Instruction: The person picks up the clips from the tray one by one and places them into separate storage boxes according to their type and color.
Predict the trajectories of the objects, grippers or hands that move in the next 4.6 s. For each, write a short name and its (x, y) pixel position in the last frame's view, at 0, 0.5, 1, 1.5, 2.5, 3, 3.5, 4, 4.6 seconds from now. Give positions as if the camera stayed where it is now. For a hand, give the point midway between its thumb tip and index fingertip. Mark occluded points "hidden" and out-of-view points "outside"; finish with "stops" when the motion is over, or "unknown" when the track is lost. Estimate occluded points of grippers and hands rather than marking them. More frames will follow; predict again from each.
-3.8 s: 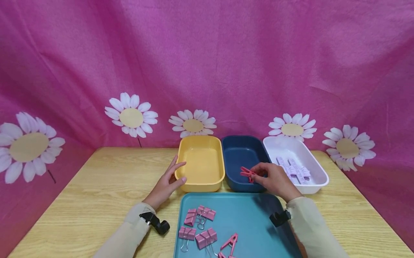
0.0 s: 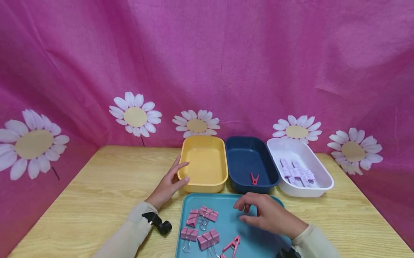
red plastic clothespin: (233, 245) (233, 245) (233, 245) (232, 245) (232, 245) (232, 243) (233, 241) (234, 235) (236, 223)
right hand: (239, 210) (235, 221) (231, 233) (228, 239) (231, 242) (231, 240) (231, 238) (233, 232) (236, 221)

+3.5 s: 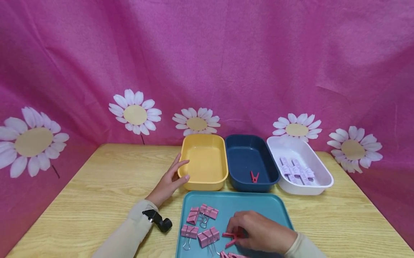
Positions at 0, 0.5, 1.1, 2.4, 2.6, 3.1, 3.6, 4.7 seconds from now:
red plastic clothespin: (233, 238) (234, 232) (236, 220) (237, 183) (237, 180) (238, 167) (246, 163) (249, 165)
right hand: (232, 235) (233, 230) (236, 218) (237, 185) (238, 180) (240, 169) (247, 165) (251, 165)

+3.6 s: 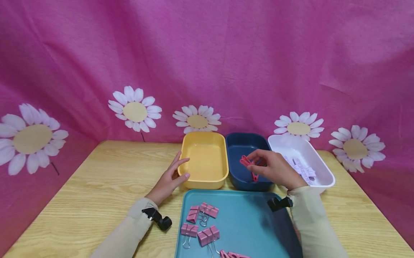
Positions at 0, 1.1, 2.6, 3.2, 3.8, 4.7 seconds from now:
red plastic clothespin: (246, 162) (250, 164) (247, 170) (246, 176) stops

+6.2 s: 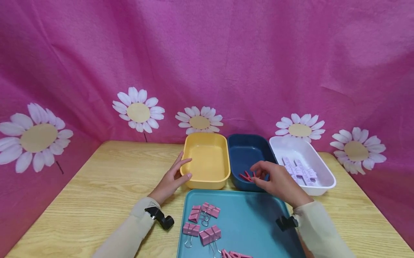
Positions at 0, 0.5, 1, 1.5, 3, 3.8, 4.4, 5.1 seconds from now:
right hand: (252, 175) (246, 188) (242, 200) (239, 211) (233, 247) (234, 253) (237, 254) (239, 251)

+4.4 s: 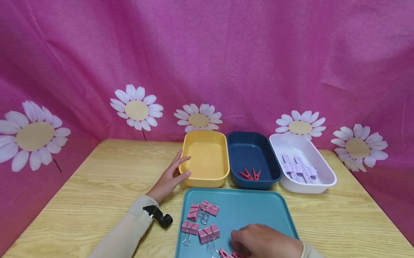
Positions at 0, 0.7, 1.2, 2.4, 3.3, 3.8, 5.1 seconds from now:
red plastic clothespin: (237, 254) (241, 251) (245, 242) (257, 233) (257, 229) (257, 223) (250, 187)
red plastic clothespin: (226, 254) (230, 255) (236, 249) (242, 242) stops
right hand: (236, 252) (239, 249) (246, 239) (252, 229) (254, 223) (253, 216) (248, 184)

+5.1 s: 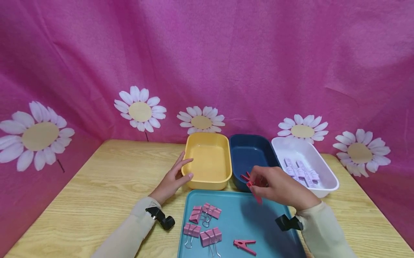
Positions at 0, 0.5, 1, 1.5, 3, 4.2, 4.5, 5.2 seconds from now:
red plastic clothespin: (254, 191) (256, 179) (259, 172) (261, 169) (246, 168) (255, 174) stops
right hand: (250, 187) (254, 174) (256, 168) (258, 166) (246, 161) (254, 163) stops

